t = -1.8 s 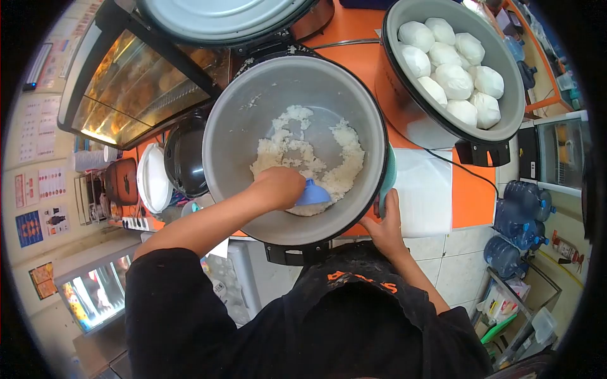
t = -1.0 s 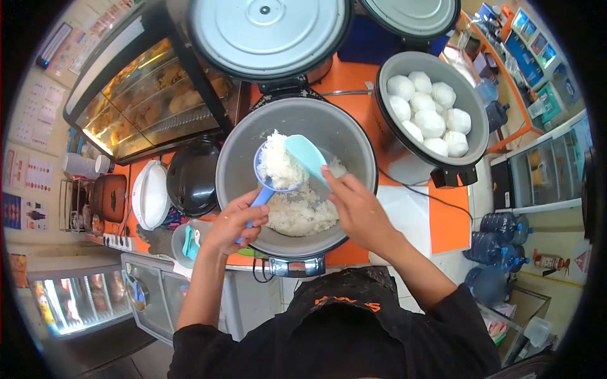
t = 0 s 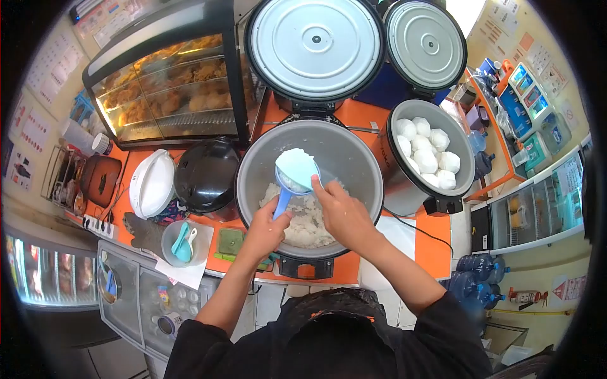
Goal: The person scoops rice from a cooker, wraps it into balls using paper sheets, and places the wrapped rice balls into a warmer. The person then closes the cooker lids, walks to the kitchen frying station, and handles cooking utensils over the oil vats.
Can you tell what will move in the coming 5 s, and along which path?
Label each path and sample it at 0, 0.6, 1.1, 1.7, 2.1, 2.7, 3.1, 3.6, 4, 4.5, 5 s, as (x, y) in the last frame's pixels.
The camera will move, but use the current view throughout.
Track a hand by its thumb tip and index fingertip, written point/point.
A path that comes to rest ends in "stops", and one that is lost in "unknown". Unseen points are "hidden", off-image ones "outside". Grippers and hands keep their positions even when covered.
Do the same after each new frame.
blue rice scoop: (291, 185) (289, 189) (325, 209) (384, 252) (416, 259) (389, 260) (429, 231) stops
teal rice paddle: (299, 169) (299, 177) (356, 191) (431, 243) (431, 249) stops
molded portion of rice: (294, 180) (311, 189) (327, 199) (387, 246) (418, 254) (401, 257) (392, 259) stops
white wrapping paper sheet: (391, 244) (391, 244) (391, 244) (391, 244) (391, 244) (391, 244) (391, 244) (390, 252) (391, 251) (391, 257) (391, 258)
left hand: (290, 213)/(291, 199) (294, 222)/(292, 203) (342, 251)/(333, 228) (393, 277)/(386, 275) (419, 278)/(419, 278) (372, 287)/(369, 283) (380, 283)/(379, 275) (382, 271)/(380, 266) (374, 278)/(380, 268) (373, 285)/(374, 278) (382, 267)/(378, 263)
right hand: (326, 205)/(316, 183) (326, 222)/(316, 195) (380, 235)/(376, 211) (430, 260)/(435, 257) (429, 269)/(420, 258) (400, 267)/(400, 257) (433, 240)/(440, 233) (410, 274)/(410, 267) (414, 276)/(413, 275) (414, 284)/(414, 280) (415, 268)/(414, 257)

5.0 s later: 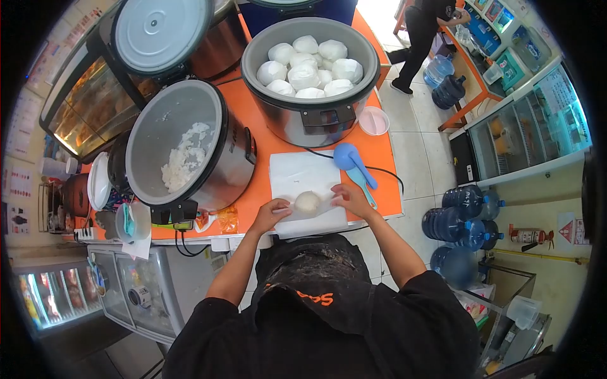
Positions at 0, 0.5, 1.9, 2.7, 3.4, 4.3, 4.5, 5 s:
left hand: (289, 209)/(288, 205) (286, 207)/(284, 208) (297, 175)/(297, 167) (297, 207)/(298, 203) (307, 209)/(311, 204) (297, 223)/(296, 209) (295, 221)/(294, 209) (293, 213)/(293, 200)
right hand: (333, 206)/(333, 192) (335, 208)/(339, 211) (312, 230)/(305, 204) (330, 203)/(323, 198) (322, 224)/(314, 211) (327, 216)/(322, 207) (327, 217)/(323, 208) (326, 207)/(323, 200)

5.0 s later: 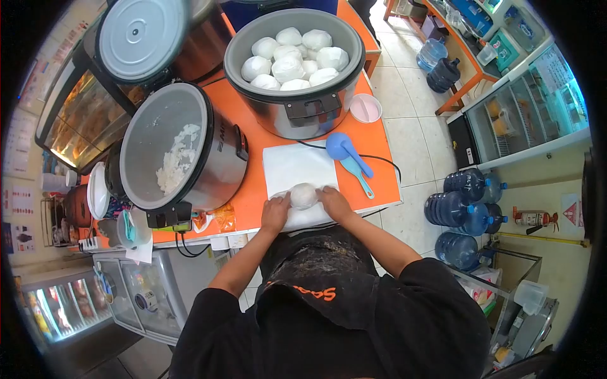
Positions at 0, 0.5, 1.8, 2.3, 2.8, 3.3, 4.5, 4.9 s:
white wrapping paper sheet: (303, 196) (302, 194) (298, 192) (294, 186) (315, 104) (314, 55) stops
left hand: (289, 207)/(288, 193) (291, 200)/(289, 194) (279, 199)/(286, 187) (285, 214)/(280, 178) (282, 206)/(272, 180) (270, 213)/(261, 204) (241, 287)/(243, 286) (249, 281)/(253, 282)
right hand: (321, 198)/(318, 192) (317, 189)/(318, 189) (303, 169)/(287, 178) (307, 165)/(283, 171) (302, 91)/(309, 81) (298, 45)/(310, 36) outside outside

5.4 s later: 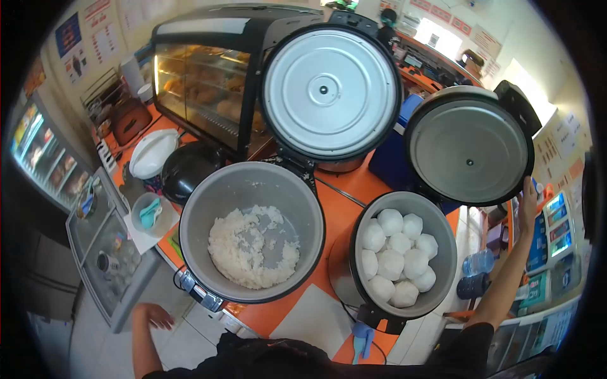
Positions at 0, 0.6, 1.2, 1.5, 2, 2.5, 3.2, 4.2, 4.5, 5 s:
blue rice scoop: (363, 334) (363, 334) (363, 334) (363, 334) (368, 335) (368, 335) (355, 359) hidden hidden hidden
rice warmer lid: (469, 150) (433, 265) (417, 258) (413, 253) (413, 253) (413, 253) (413, 253) hidden hidden hidden
rice cooker lid: (330, 92) (328, 92) (314, 88) (287, 110) (253, 218) (252, 214) (252, 214) hidden hidden hidden
left hand: (172, 321)/(173, 323) (371, 35)/(367, 14) outside (275, 9)/(277, 5) (203, 333)/(174, 234) (96, 293)/(78, 225) (195, 349)/(188, 332) outside unknown
right hand: (525, 178)/(520, 173) (469, 311)/(486, 294) (388, 332)/(421, 314) (421, 358)/(424, 354) (370, 351)/(375, 348) (364, 363)/(367, 360) (278, 372)/(279, 369) outside outside unknown

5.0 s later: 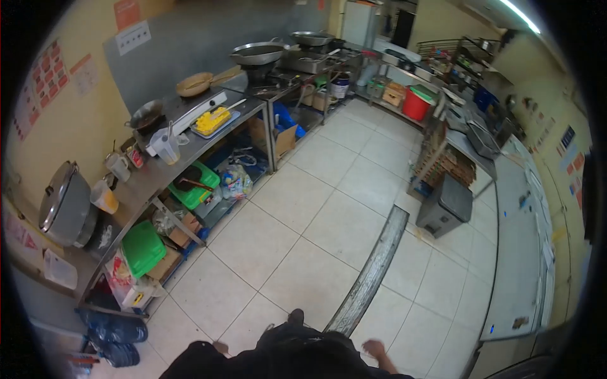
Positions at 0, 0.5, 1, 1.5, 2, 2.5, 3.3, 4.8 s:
long-handled mesh strainer: hidden (310, 61) (310, 61) (310, 61) (310, 61) (310, 61) (305, 44) (256, 36)
left hand: (232, 347)/(230, 348) (306, 207)/(305, 206) (308, 187)/(309, 190) (329, 109)/(328, 109) (336, 109)/(334, 111) (337, 106)/(335, 107) (361, 110)/(360, 111) (287, 44)/(285, 43)
right hand: (365, 344)/(362, 346) (390, 255)/(389, 259) (389, 149)/(386, 150) (395, 145)/(398, 151) (352, 51)/(351, 51) (334, 54)/(333, 55) (335, 43)/(330, 42) (286, 30)/(280, 30)

